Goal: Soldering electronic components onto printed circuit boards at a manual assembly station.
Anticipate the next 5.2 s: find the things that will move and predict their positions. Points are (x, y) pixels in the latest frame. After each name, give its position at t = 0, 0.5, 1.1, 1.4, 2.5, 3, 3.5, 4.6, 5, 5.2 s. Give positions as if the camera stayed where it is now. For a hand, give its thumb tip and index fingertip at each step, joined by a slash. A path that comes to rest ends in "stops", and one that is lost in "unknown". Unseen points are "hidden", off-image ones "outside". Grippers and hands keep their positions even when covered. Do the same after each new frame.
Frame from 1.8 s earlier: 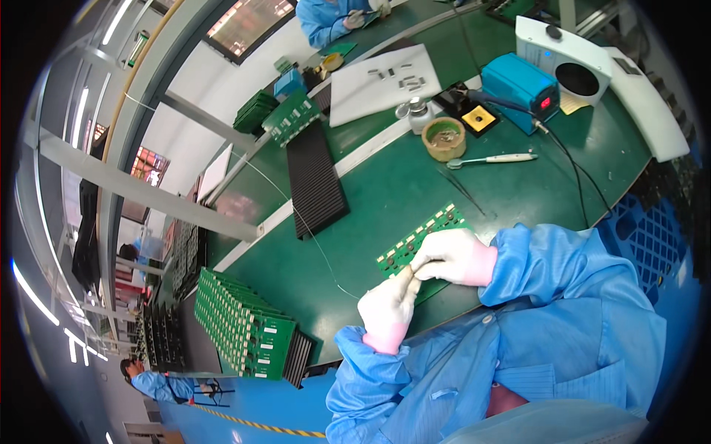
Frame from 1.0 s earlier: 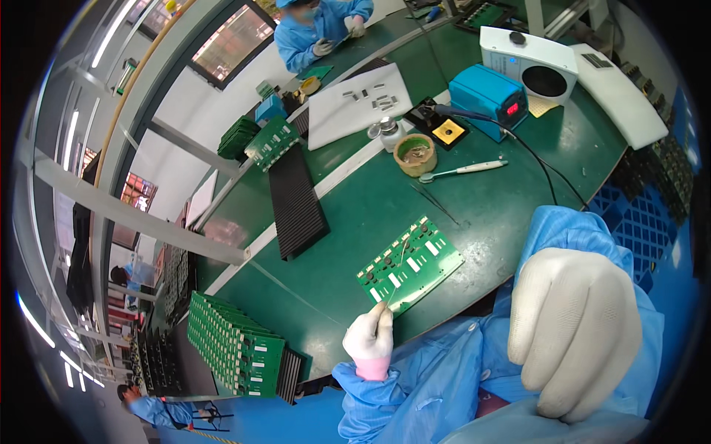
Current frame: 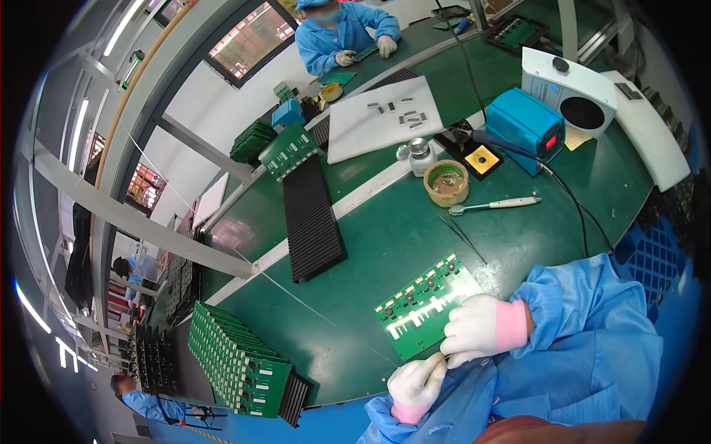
thin silver solder wire: (383, 357) (365, 333) (378, 356) (354, 355) (336, 362) (343, 363) (426, 326) (443, 314) (438, 316) (434, 313)
soldering iron with dark blue handle: (500, 143) (500, 143) (500, 143) (500, 143) (500, 143) (500, 143) (500, 143) (508, 129) (509, 132) (517, 147)
left hand: (442, 363)/(440, 355) (348, 326)/(327, 312) (368, 369)/(350, 361) (466, 340)/(444, 316) (410, 343)/(404, 335) (416, 347)/(411, 339) (419, 347)/(417, 337) (438, 326)/(433, 320) (432, 327)/(427, 321) (430, 322)/(426, 315)
right hand: (450, 355)/(458, 342) (515, 326)/(520, 318) (504, 309)/(511, 297) (463, 324)/(471, 316) (536, 412)/(526, 425) (518, 424)/(511, 436) (559, 409)/(538, 416) (481, 133)/(478, 134) (488, 135)/(486, 127) (501, 145)/(499, 139)

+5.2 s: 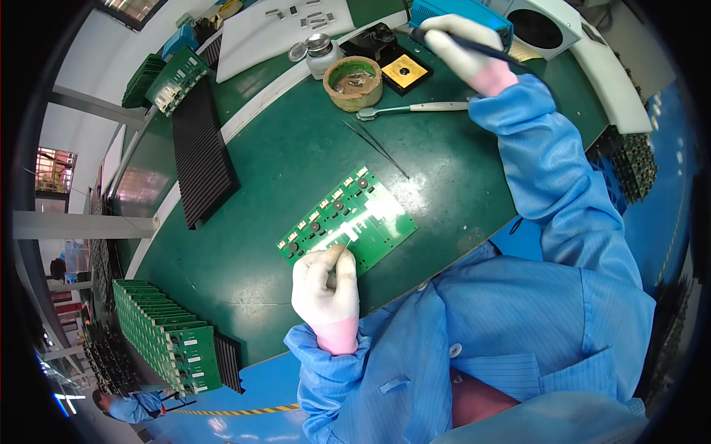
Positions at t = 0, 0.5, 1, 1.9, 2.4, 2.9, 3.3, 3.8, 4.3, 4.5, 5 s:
thin silver solder wire: (348, 244) (267, 292) (269, 286) (271, 286) (269, 286) (268, 286) (268, 288) (268, 287) (272, 296) stops
soldering iron with dark blue handle: (450, 39) (470, 53) (457, 199) (447, 213) (447, 221) (447, 228) (449, 234) (448, 227) (443, 223) (440, 231) (435, 229)
left hand: (344, 256)/(339, 248) (360, 238)/(356, 232) (377, 233)/(372, 229) (377, 229)/(375, 225) (380, 228)/(377, 223) (382, 228)/(379, 226) (383, 228)/(381, 223) (386, 231)/(384, 227) (376, 243)/(373, 239) (371, 241)/(367, 235) (373, 238)/(369, 234)
right hand: (428, 38)/(424, 32) (460, 54)/(448, 48) (461, 202)/(448, 186) (451, 212)/(438, 202) unknown

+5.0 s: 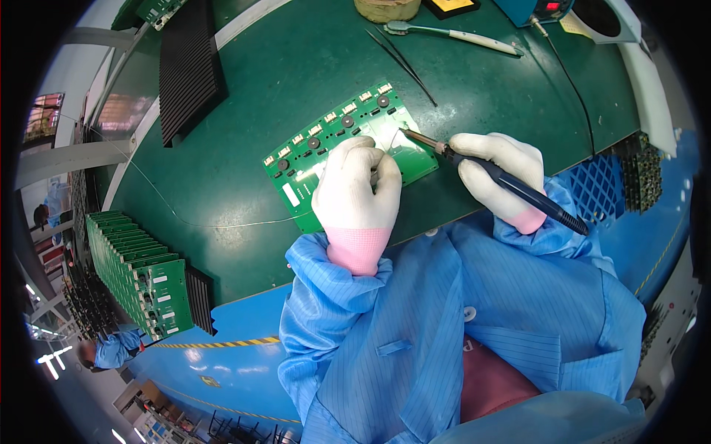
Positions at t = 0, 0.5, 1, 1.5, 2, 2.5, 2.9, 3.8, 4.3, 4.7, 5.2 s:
thin silver solder wire: (251, 224) (248, 223) (245, 224) (248, 224) (262, 230) (247, 230) (247, 229) (249, 240) stops
soldering iron with dark blue handle: (487, 169) (483, 180) (477, 183) (484, 189) (468, 183) (494, 187) (488, 188) (471, 58) (474, 163) stops
left hand: (383, 168)/(379, 162) (386, 166)/(384, 165) (389, 164)/(384, 165) (391, 163)/(387, 163) (415, 200)/(417, 194) (380, 181)/(381, 176) (380, 175)/(380, 172) (366, 185)/(362, 179) (360, 175)/(357, 171) (362, 167)/(358, 165) (363, 164)/(359, 162)
right hand: (470, 169)/(456, 145) (467, 178)/(456, 154) (464, 180)/(453, 156) (469, 187)/(458, 162) (460, 179)/(449, 162) (476, 191)/(463, 163) (473, 189)/(459, 161) (445, 57)/(430, 23) (456, 167)/(435, 137) (459, 162)/(435, 137) (460, 169)/(436, 141)

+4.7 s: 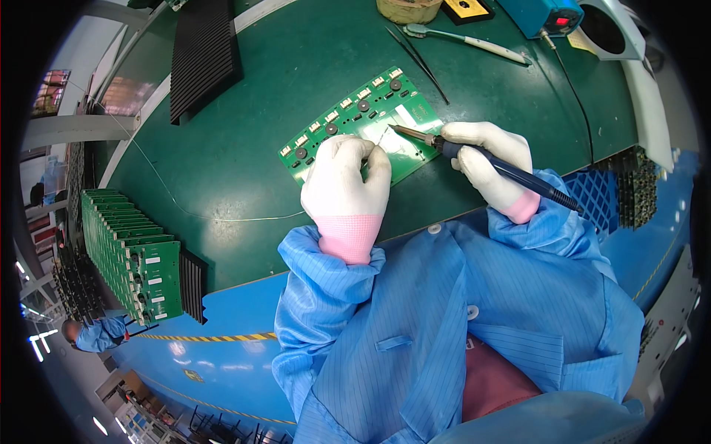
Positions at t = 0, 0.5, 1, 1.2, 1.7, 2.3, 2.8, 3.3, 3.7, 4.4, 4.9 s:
soldering iron with dark blue handle: (481, 159) (481, 162) (478, 161) (482, 165) (482, 170) (485, 172) (482, 154) (476, 161) (475, 163) (473, 169) (478, 173)
left hand: (372, 158)/(368, 156) (373, 155)/(369, 153) (374, 149)/(367, 149) (377, 149)/(369, 150) (382, 148)/(372, 150) (391, 167)/(388, 158) (379, 183)/(378, 180) (363, 170)/(360, 169) (366, 163)/(362, 163) (369, 159)/(364, 160) (371, 156)/(364, 157)
right hand: (468, 158)/(447, 132) (468, 164)/(448, 136) (467, 163)/(445, 135) (469, 167)/(449, 141) (470, 173)/(450, 148) (466, 179)/(451, 156) (461, 171)/(447, 149) (459, 164)/(441, 142) (458, 167)/(440, 144) (452, 169)/(439, 148) (461, 175)/(445, 155)

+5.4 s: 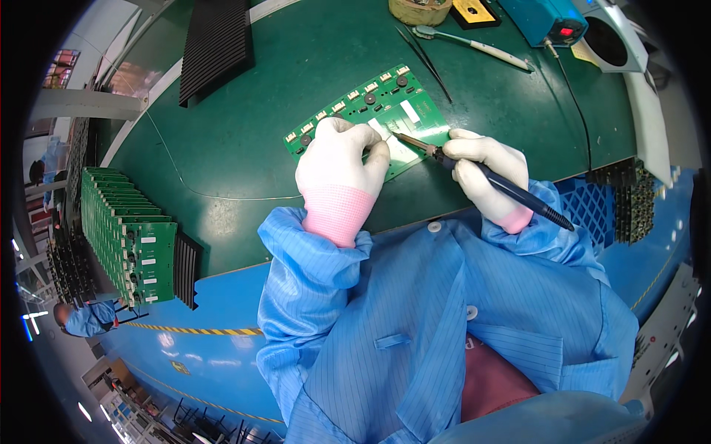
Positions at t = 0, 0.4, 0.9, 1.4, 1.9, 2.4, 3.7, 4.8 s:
thin silver solder wire: (244, 199) (262, 213) (226, 219) (230, 214) (229, 213) (230, 210) (229, 206) (225, 206)
soldering iron with dark blue handle: (480, 170) (455, 164) (481, 66) (454, 166) (453, 171) (455, 176) hidden (445, 176)
left hand: (374, 150)/(370, 149) (400, 200)/(400, 193) (340, 171)/(337, 166) (344, 171)/(340, 171) (346, 171)/(342, 171) (351, 167)/(345, 169) (351, 165)/(347, 168) (342, 158)/(340, 160)
right hand: (461, 174)/(449, 154) (445, 175)/(430, 157) (464, 64)/(454, 37) (436, 169)/(423, 150) (435, 173)/(422, 157) (437, 179)/(425, 163) unknown

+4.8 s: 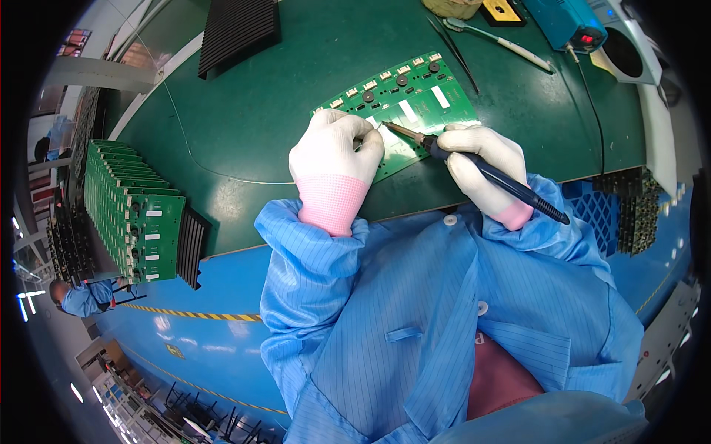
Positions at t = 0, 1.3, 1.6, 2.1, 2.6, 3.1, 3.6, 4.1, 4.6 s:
thin silver solder wire: (240, 180) (243, 183) (242, 178) (267, 199) (241, 189) (240, 192) (241, 186) stops
soldering iron with dark blue handle: (471, 162) (474, 171) (475, 173) (456, 159) (475, 171) (525, 94) (491, 133) (483, 143) (483, 151)
left hand: (366, 139)/(363, 140) (371, 143)/(368, 134) (370, 142)/(366, 137) (403, 188)/(402, 180) (357, 166)/(354, 162) (356, 167)/(354, 163) (362, 155)/(358, 153) (366, 150)/(362, 148) (366, 149)/(360, 148)
right hand: (454, 164)/(442, 145) (458, 175)/(444, 156) (458, 176)/(447, 159) (452, 177)/(440, 160) (461, 177)/(446, 155) (506, 86)/(493, 56) (478, 134)/(458, 114) (466, 145)/(449, 129) (460, 154)/(449, 139)

